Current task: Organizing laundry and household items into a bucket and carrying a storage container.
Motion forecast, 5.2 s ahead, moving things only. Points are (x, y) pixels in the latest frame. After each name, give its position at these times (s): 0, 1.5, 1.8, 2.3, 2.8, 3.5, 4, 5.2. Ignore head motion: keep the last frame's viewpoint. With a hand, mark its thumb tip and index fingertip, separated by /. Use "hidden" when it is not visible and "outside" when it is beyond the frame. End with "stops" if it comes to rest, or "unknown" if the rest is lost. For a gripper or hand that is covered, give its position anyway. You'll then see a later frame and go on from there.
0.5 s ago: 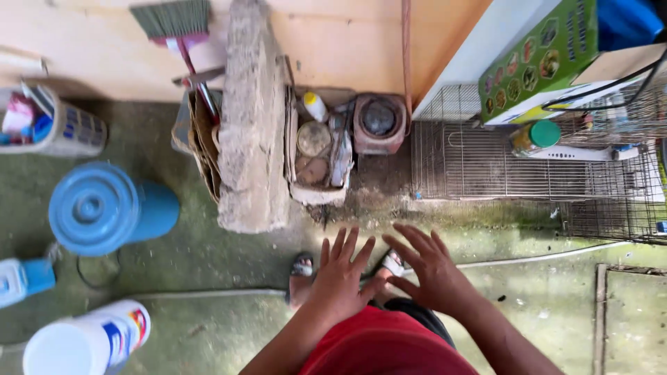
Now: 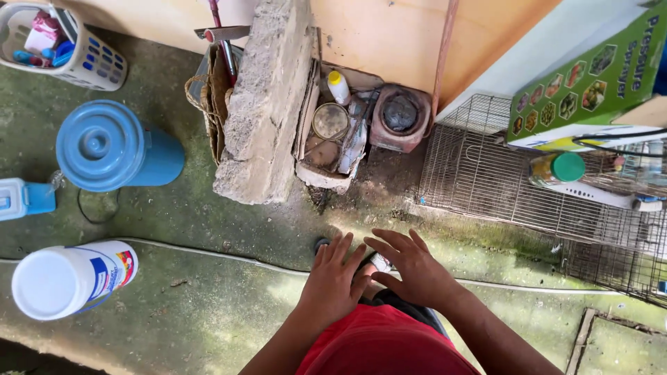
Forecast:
blue storage container with translucent lid: (21, 198) (21, 198) (21, 198) (21, 198) (21, 198) (21, 198) (21, 198) (82, 146)
left hand: (369, 276)/(361, 244) (251, 276)/(192, 244) (168, 309)/(102, 297) outside outside outside outside outside
right hand: (374, 278)/(367, 238) (262, 271)/(234, 213) (179, 287)/(144, 235) outside outside outside outside (40, 126)/(56, 122)

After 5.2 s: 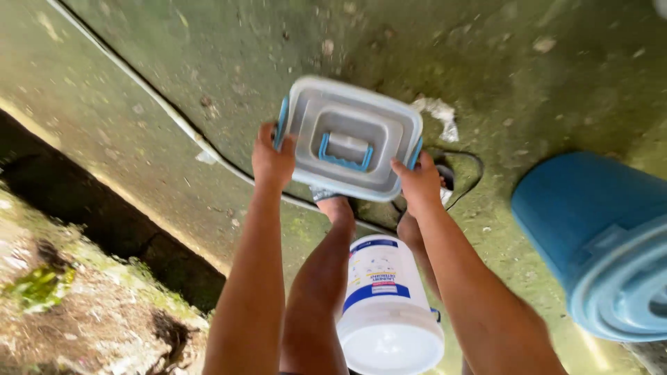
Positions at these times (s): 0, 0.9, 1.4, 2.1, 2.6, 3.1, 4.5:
blue storage container with translucent lid: (349, 139) hidden hidden hidden outside outside outside

